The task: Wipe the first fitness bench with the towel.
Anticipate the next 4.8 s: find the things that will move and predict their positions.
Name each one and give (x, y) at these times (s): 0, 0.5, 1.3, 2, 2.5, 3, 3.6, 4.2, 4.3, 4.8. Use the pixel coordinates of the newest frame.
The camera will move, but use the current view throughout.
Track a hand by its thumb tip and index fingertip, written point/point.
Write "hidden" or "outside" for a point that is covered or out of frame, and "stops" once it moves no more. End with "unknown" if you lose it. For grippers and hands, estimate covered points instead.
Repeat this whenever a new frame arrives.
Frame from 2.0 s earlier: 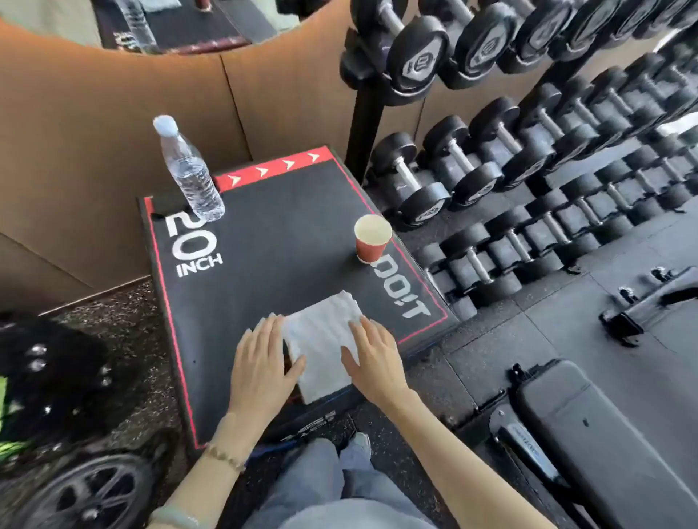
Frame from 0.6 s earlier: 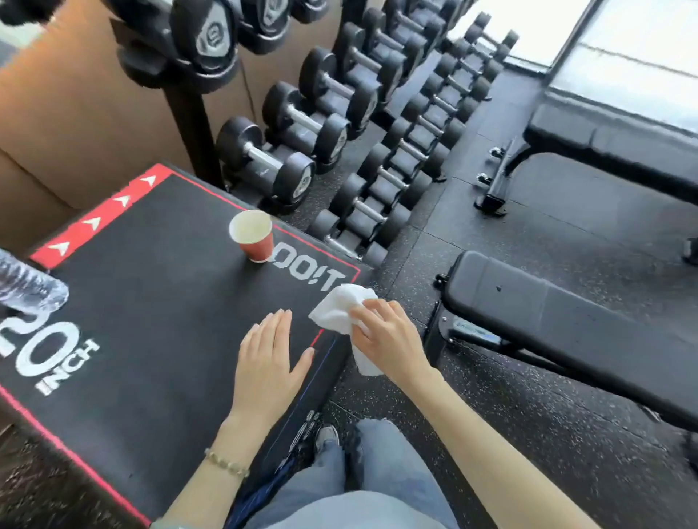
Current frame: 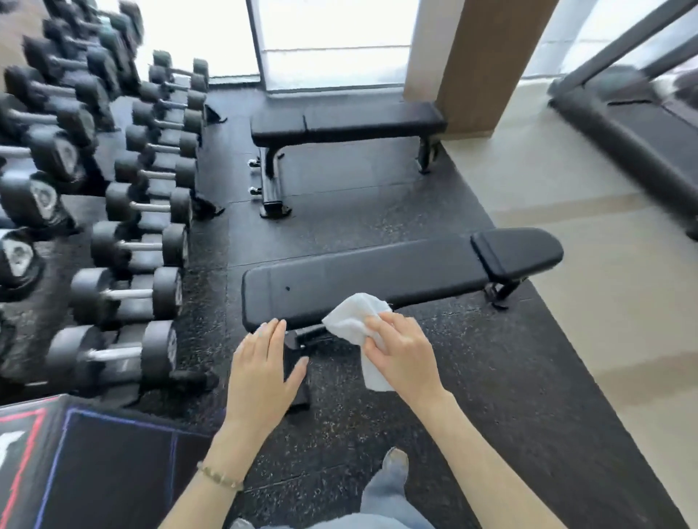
white towel: (364, 330) (579, 279) (645, 200) (569, 252) (559, 254) (543, 237) (552, 248) (552, 258) (546, 254) (533, 252)
left hand: (303, 355)/(279, 329) (513, 282)/(484, 266) (583, 206)/(557, 198) (534, 265)/(516, 257) (527, 266)/(509, 257) (529, 266)/(507, 257) (526, 266)/(505, 260) (529, 267)/(505, 260) stops
right hand: (375, 334)/(369, 325) (577, 288)/(574, 278) (646, 206)/(637, 205) (570, 254)/(563, 251) (558, 254)/(552, 250) (535, 236)/(531, 226) (540, 249)/(536, 237) (548, 261)/(531, 249) (537, 255)/(526, 243) (524, 253)/(516, 242)

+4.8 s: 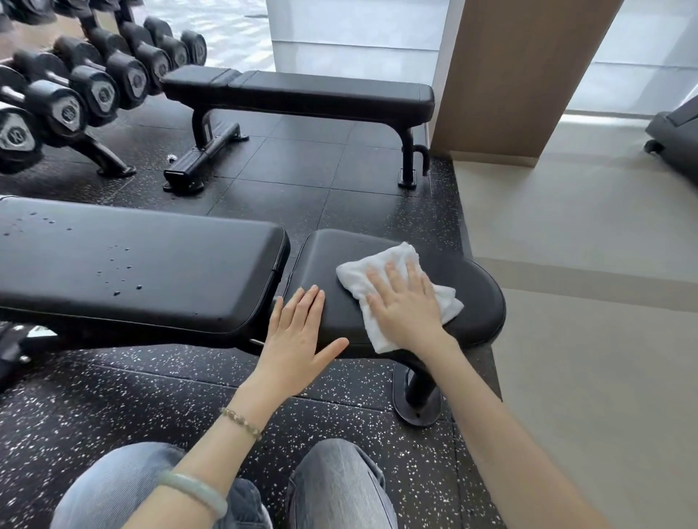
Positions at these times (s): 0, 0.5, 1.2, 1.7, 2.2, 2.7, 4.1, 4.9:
white towel: (395, 294) (378, 274) (368, 294) (342, 262) (327, 267) (314, 307) (439, 282) (371, 290)
left hand: (345, 333)/(319, 295) (344, 328)/(313, 297) (300, 350)/(261, 278) (278, 341)/(237, 282) (282, 343)/(238, 297) (279, 337)/(237, 289) (282, 336)/(239, 274) (282, 336)/(238, 273)
right hand: (371, 289)/(372, 263) (348, 270)/(357, 245) (341, 288)/(343, 262) (317, 259)/(319, 239) (299, 262)/(302, 247) (281, 304)/(284, 287) (414, 275)/(421, 253) (347, 284)/(346, 262)

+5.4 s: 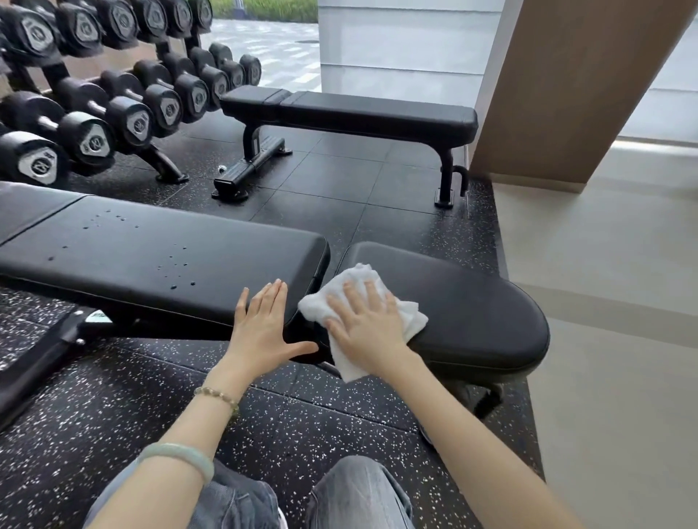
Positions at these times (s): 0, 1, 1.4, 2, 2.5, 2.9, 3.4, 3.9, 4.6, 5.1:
white towel: (360, 317) (373, 291) (499, 311) (373, 292) (239, 330) (273, 259) (266, 258) (287, 261) (237, 278) (212, 277)
left hand: (319, 344)/(283, 280) (321, 344)/(283, 279) (319, 343)/(284, 279) (219, 354)/(180, 299) (172, 331)/(139, 289) (139, 292)/(132, 249) (127, 311)/(142, 266) (130, 313)/(138, 246) stops
right hand: (330, 313)/(329, 290) (353, 285)/(349, 267) (473, 300)/(479, 280) (349, 281)/(354, 275) (197, 326)/(217, 293) (248, 259)/(257, 236) (240, 247)/(260, 237) (262, 250)/(281, 235) (201, 267)/(222, 250) (176, 266)/(200, 250)

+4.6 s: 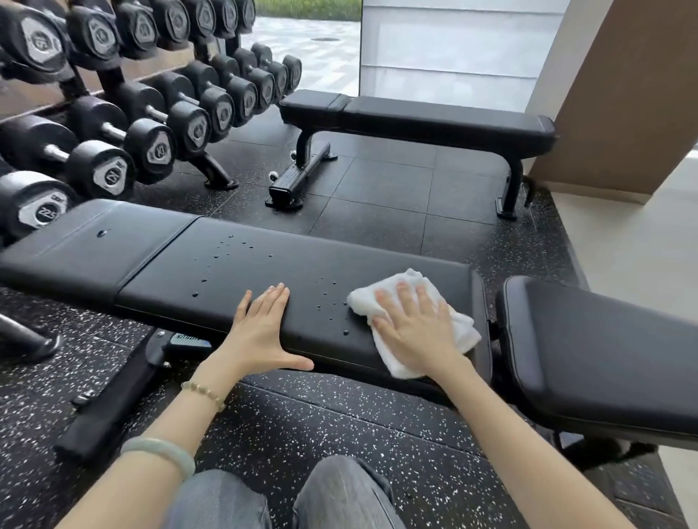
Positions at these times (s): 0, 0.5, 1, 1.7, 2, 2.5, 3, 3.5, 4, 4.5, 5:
white towel: (411, 323) (381, 320) (369, 270) (451, 279) (449, 322) (345, 289) (340, 322) (326, 265) (321, 312) (316, 284) (321, 256)
left hand: (315, 364)/(287, 282) (314, 365)/(285, 283) (315, 364)/(286, 282) (317, 365)/(287, 283) (315, 364)/(285, 283) (316, 363)/(285, 282) (312, 362)/(280, 283) (287, 359)/(261, 281) stops
right hand: (378, 312)/(380, 287) (349, 310)/(353, 286) (340, 261)/(347, 246) (428, 266)/(434, 253) (424, 309)/(429, 287) (313, 285)/(319, 265) (308, 316)/(313, 289) (294, 260)/(304, 244) (289, 302)/(296, 277) (287, 277)/(296, 256) (293, 247)/(301, 232)

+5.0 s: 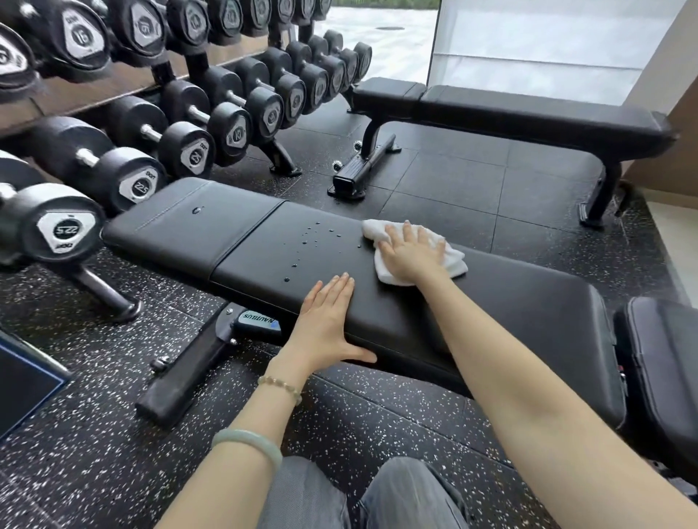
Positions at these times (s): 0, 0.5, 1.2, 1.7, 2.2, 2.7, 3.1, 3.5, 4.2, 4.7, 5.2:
white towel: (411, 252) (494, 311) (485, 324) (557, 332) (457, 326) (423, 313) (367, 244) (327, 268) (306, 257) (310, 229) (286, 254)
left hand: (378, 357)/(351, 272) (382, 359)/(352, 275) (383, 359)/(350, 277) (378, 356)/(351, 276) (378, 356)/(350, 279) (362, 353)/(341, 271) (264, 306)/(258, 234) (247, 306)/(260, 235) (239, 297)/(256, 231) (246, 301)/(249, 227) (243, 297)/(233, 230)
right hand: (385, 241)/(391, 225) (465, 297)/(465, 273) (457, 314)/(451, 286) (522, 315)/(523, 289) (429, 319)/(417, 291) (384, 306)/(385, 280) (337, 232)/(345, 218) (299, 254)/(317, 237) (281, 243)/(302, 228) (284, 216)/(299, 204) (256, 244)/(272, 224)

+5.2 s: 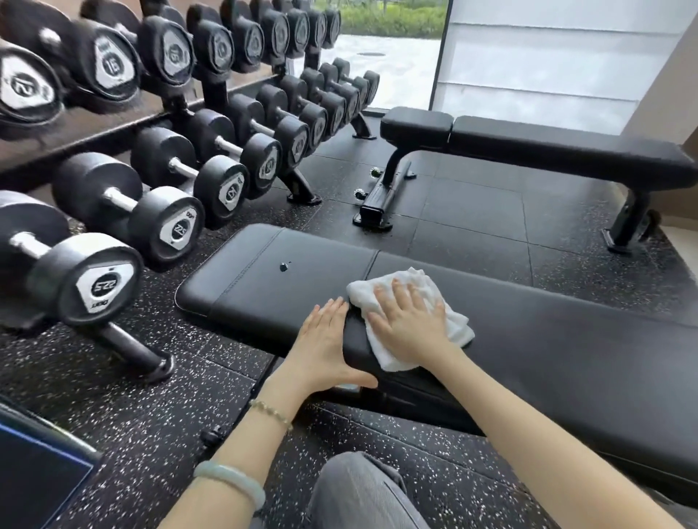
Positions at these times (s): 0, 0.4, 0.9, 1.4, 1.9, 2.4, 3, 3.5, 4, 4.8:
white towel: (407, 317) (397, 301) (398, 283) (470, 318) (553, 382) (454, 358) (402, 286) (388, 318) (349, 261) (314, 277)
left hand: (381, 379)/(347, 292) (373, 375)/(338, 282) (374, 373)/(346, 286) (374, 378)/(343, 296) (377, 379)/(347, 299) (376, 379)/(347, 299) (383, 374)/(349, 296) (349, 363)/(305, 292) (277, 320)/(230, 277) (271, 326)/(231, 276)
right hand: (374, 307)/(381, 281) (362, 294)/(373, 268) (365, 272)/(374, 252) (438, 302)/(445, 282) (521, 362)/(517, 330) (430, 350)/(420, 317) (375, 278)/(377, 259) (355, 323)/(345, 296) (316, 256)/(320, 238) (281, 275)/(276, 256)

